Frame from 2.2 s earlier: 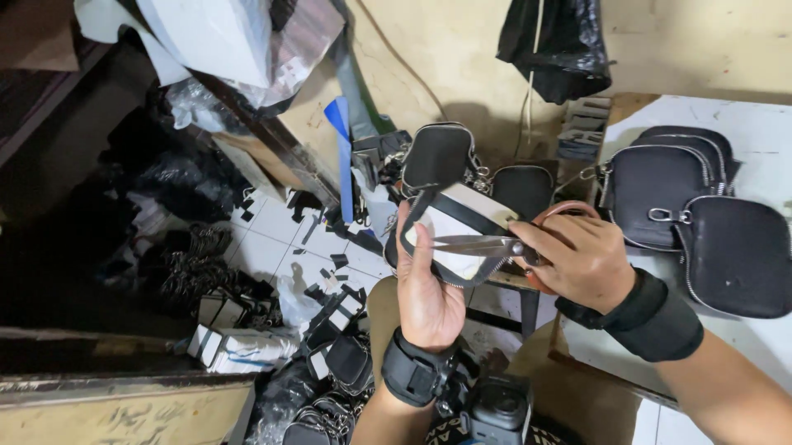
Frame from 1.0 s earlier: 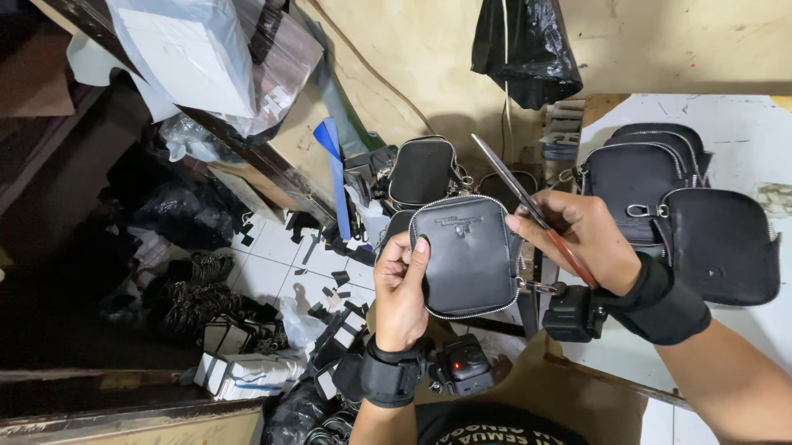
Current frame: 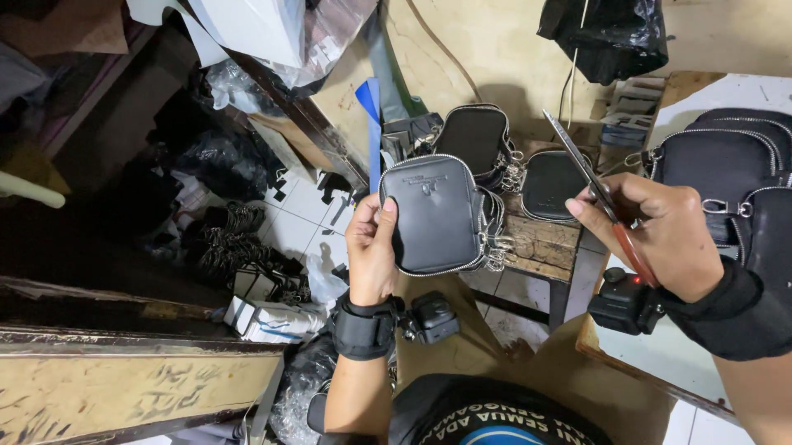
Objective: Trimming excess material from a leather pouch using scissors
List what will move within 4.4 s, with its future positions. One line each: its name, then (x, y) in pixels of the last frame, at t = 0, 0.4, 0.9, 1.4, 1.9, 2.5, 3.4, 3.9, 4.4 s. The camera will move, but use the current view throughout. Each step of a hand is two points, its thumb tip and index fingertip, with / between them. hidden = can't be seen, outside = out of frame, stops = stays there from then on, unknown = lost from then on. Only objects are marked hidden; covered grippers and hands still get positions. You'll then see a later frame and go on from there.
red-handled metal scissors: (601, 195) (607, 191) (689, 160) outside outside outside (600, 174) (633, 188) (663, 200)
black leather zipper pouch: (432, 215) (437, 195) (436, 202) stops
black leather zipper pouch: (771, 244) (771, 244) (771, 244) (771, 244) (771, 244) (713, 205) (500, 199) (505, 263) (419, 204)
left hand: (390, 206)/(397, 197) (396, 179)/(401, 168) (423, 213)/(423, 189) (579, 243)/(589, 211) (616, 287)/(652, 282) (649, 229)/(696, 186) (464, 232)/(436, 201) (514, 266)/(521, 243) (434, 229)/(431, 203)
right hand: (577, 212)/(586, 206) (578, 207)/(590, 200) (652, 177)/(671, 170) (769, 131)/outside outside (778, 167)/outside (582, 204)/(594, 183) unknown

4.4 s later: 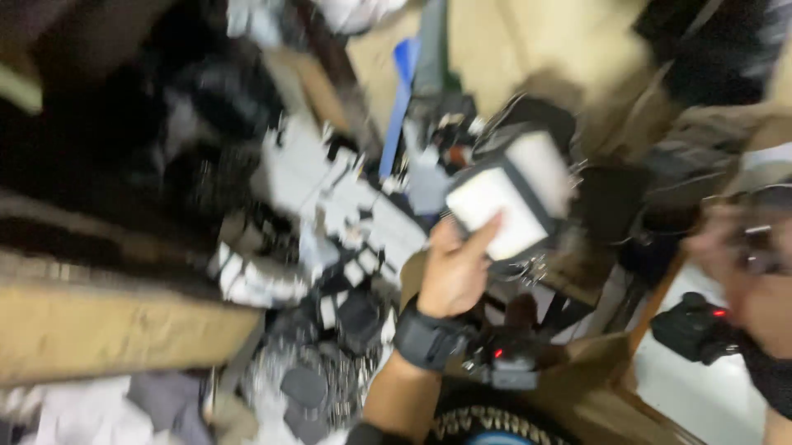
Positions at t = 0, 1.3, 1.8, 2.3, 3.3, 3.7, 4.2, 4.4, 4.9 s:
red-handled metal scissors: (757, 241) (635, 259) (656, 251) (641, 249) (627, 248) (625, 247) (661, 239) (653, 243) (644, 245)
black leather zipper pouch: (514, 198) (526, 211) (535, 217) (586, 245) (595, 252) (597, 254) (573, 246) (578, 253) (593, 263)
left hand: (501, 226)/(498, 197) (467, 243)/(469, 206) (481, 243)/(482, 212) (517, 259)/(517, 230) (531, 266)/(531, 236) (533, 266)/(535, 238) (502, 257)/(506, 227) (501, 262)/(507, 230) (512, 270)/(517, 237)
right hand: (686, 252)/(712, 230) (635, 263)/(659, 244) (643, 265)/(676, 247) (659, 258)/(663, 232) (648, 256)/(654, 229) (650, 256)/(654, 229) (677, 250)/(680, 229) (674, 248)/(675, 233) (663, 250)/(666, 235)

